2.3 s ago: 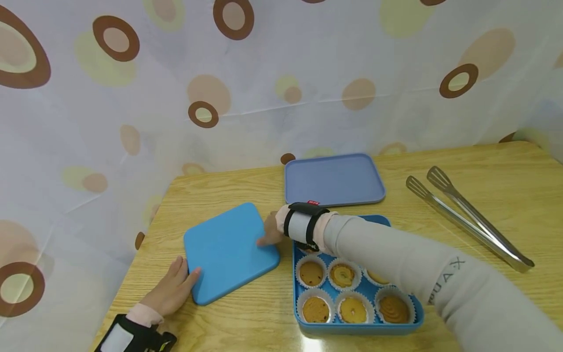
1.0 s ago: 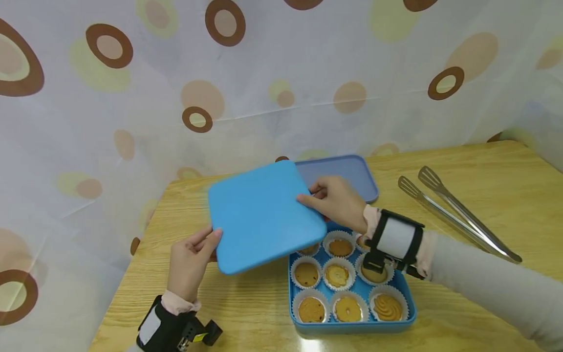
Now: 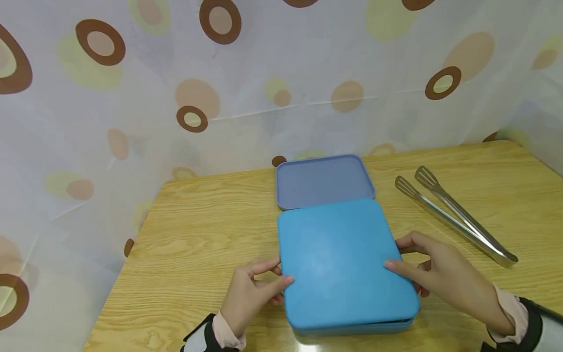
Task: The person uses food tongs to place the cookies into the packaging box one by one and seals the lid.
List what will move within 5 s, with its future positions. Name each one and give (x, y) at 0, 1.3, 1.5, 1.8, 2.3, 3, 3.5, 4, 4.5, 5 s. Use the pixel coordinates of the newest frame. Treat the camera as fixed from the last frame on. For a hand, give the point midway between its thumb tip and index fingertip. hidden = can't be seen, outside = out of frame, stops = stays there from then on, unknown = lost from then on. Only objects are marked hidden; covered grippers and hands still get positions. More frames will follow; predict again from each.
left hand: (295, 262) (296, 265) (296, 264) (297, 263) (295, 262) (297, 260) (297, 261) (293, 238) (293, 236) (293, 228)
right hand: (389, 251) (390, 261) (391, 262) (391, 261) (391, 257) (389, 254) (390, 254) (384, 231) (383, 227) (377, 218)

